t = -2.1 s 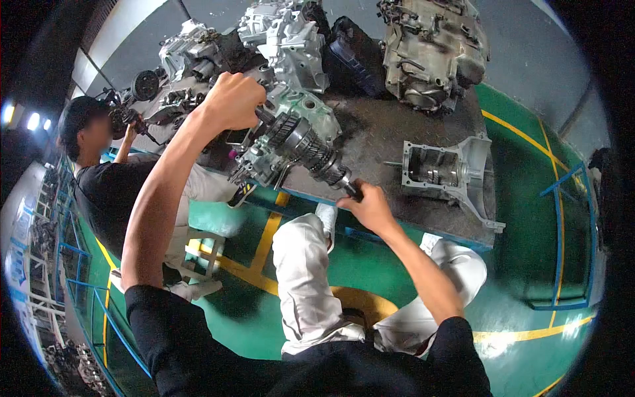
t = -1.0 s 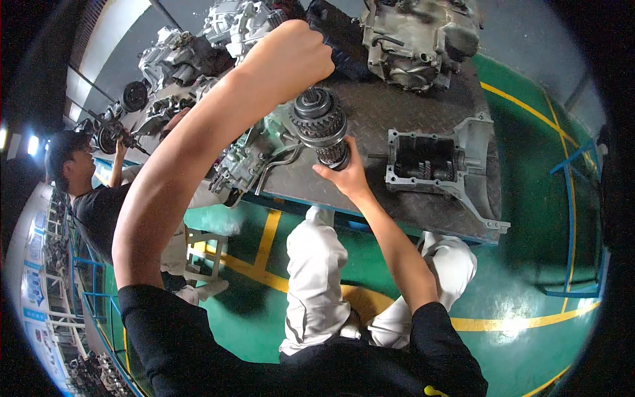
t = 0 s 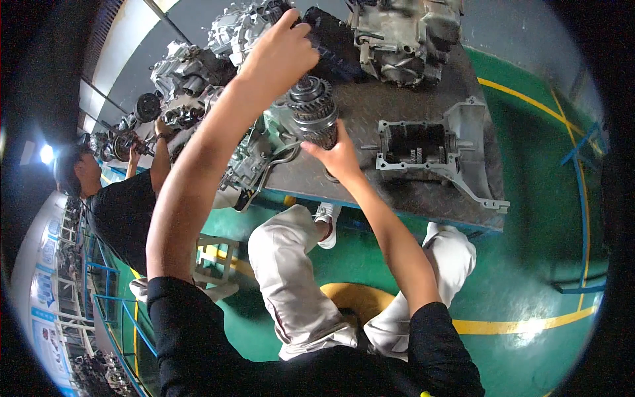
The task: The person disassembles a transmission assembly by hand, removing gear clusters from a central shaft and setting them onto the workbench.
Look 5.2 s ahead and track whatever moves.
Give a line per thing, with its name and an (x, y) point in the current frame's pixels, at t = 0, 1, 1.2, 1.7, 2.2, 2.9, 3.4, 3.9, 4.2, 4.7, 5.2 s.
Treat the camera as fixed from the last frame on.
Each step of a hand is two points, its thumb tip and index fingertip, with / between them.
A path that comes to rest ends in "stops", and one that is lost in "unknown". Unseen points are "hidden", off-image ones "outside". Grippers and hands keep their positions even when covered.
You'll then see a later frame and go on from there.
long transmission shaft with gear cluster: (312, 104) (275, 132) (258, 154) (228, 178) (236, 179) (249, 181) (250, 183) (258, 182) stops
short input shaft with gear head: (325, 147) (312, 153) (303, 162) (274, 161) (263, 156) (267, 145) (308, 127) (332, 133) (306, 167) (284, 167) (283, 168)
splined synchronizer hub gear: (321, 136) (301, 148) (289, 160) (257, 167) (257, 164) (266, 168) (269, 174) (278, 173) stops
left hand: (293, 61)/(298, 58) (251, 122)/(253, 106) (230, 152)/(235, 136) (206, 187)/(213, 168) (228, 186)/(231, 169) (235, 191)/(237, 173) (237, 190)/(240, 172) (244, 187)/(248, 168) (245, 186)/(250, 168) (240, 184)/(245, 170) (240, 185)/(244, 170)
right hand: (304, 147)/(322, 119) (291, 164)/(303, 137) (288, 174)/(293, 145) (270, 175)/(262, 151) (268, 171)/(253, 149) (266, 168)/(259, 137) (302, 134)/(299, 115) (327, 139)/(328, 116) (290, 189)/(301, 152) (282, 185)/(277, 150) (285, 183)/(278, 156)

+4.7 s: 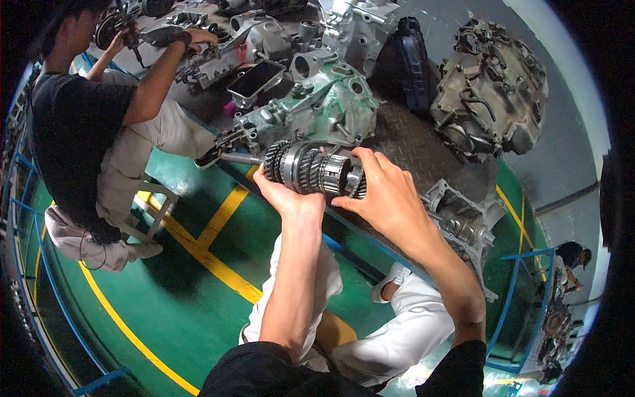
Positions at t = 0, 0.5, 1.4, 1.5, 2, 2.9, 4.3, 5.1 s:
long transmission shaft with gear cluster: (296, 166) (295, 167) (302, 168) (299, 169) (292, 167) (281, 169) (306, 175) (306, 180)
short input shaft with gear head: (357, 181) (356, 181) (358, 188) (356, 189) (378, 199) (407, 193) (416, 209) (417, 207)
splined synchronizer hub gear: (335, 175) (336, 174) (346, 184) (344, 184) (368, 193) (421, 192) (430, 207) (430, 204)
left hand: (264, 159)/(282, 145) (262, 161)/(281, 145) (266, 163)/(284, 147) (264, 161)/(283, 145) (253, 158)/(274, 142) (253, 160)/(273, 143) (281, 167)/(300, 149) (281, 172)/(299, 157)
right hand: (341, 201)/(360, 155) (346, 200)/(359, 163) (346, 201)/(347, 159) (344, 201)/(347, 161) (356, 205)/(367, 168) (395, 209)/(420, 169) (413, 222)/(428, 184) (416, 216)/(426, 182)

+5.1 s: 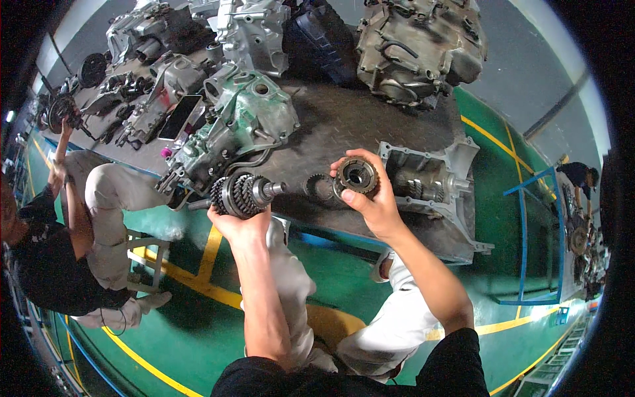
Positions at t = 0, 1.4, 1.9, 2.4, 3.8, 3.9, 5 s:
long transmission shaft with gear cluster: (241, 195) (245, 196) (242, 195) (233, 198) (254, 189) (254, 187) (250, 212)
left hand: (217, 195)/(227, 176) (221, 197)/(229, 176) (219, 196)/(228, 175) (209, 204)/(217, 179) (232, 193)/(238, 177) (231, 193)/(238, 177) (227, 211)/(235, 215)
right hand: (343, 194)/(349, 154) (336, 188)/(346, 151) (342, 181)/(355, 149) (330, 193)/(351, 158) (344, 175)/(352, 147) (344, 176)/(353, 147) (349, 186)/(362, 153)

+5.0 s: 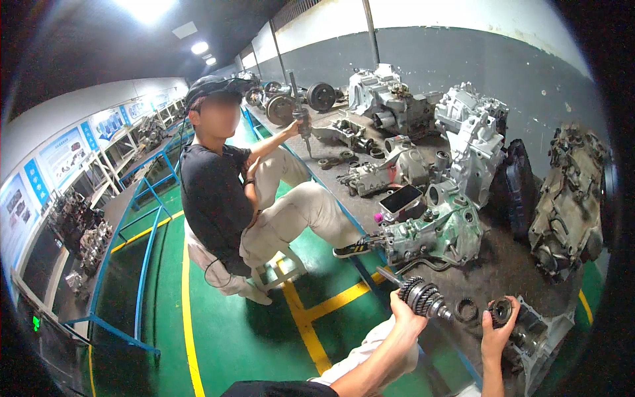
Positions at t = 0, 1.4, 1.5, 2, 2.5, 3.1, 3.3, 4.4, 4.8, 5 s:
left hand: (405, 286)/(410, 292) (412, 293)/(426, 288) stops

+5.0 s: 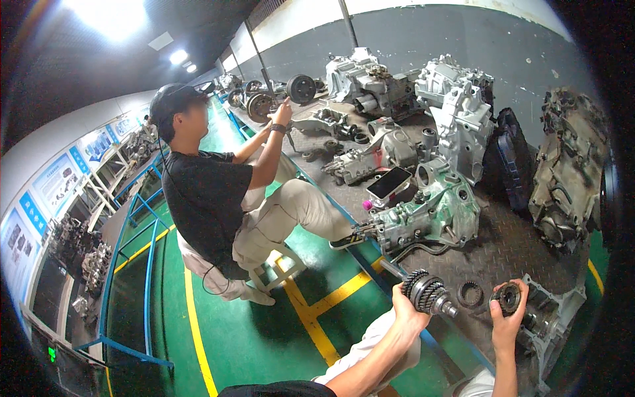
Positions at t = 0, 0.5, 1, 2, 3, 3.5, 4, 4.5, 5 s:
left hand: (409, 282)/(423, 276) (410, 282)/(423, 276) (409, 282)/(422, 276) (410, 280)/(419, 279) (397, 280)/(417, 271) (403, 281)/(419, 275) stops

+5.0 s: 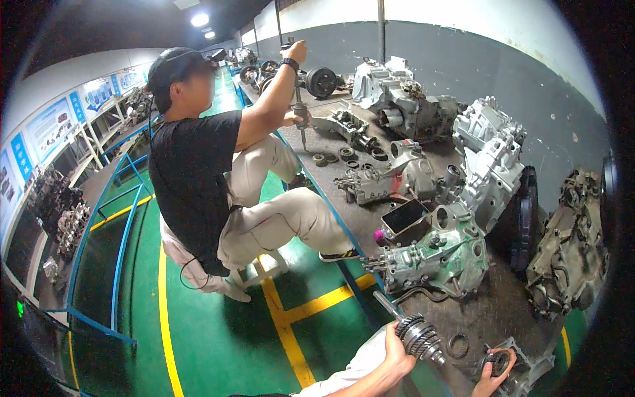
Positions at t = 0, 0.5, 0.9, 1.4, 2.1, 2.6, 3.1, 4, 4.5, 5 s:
right hand: (488, 360)/(508, 348) (488, 362)/(507, 349) (491, 363)/(508, 348) (500, 356)/(514, 344) stops

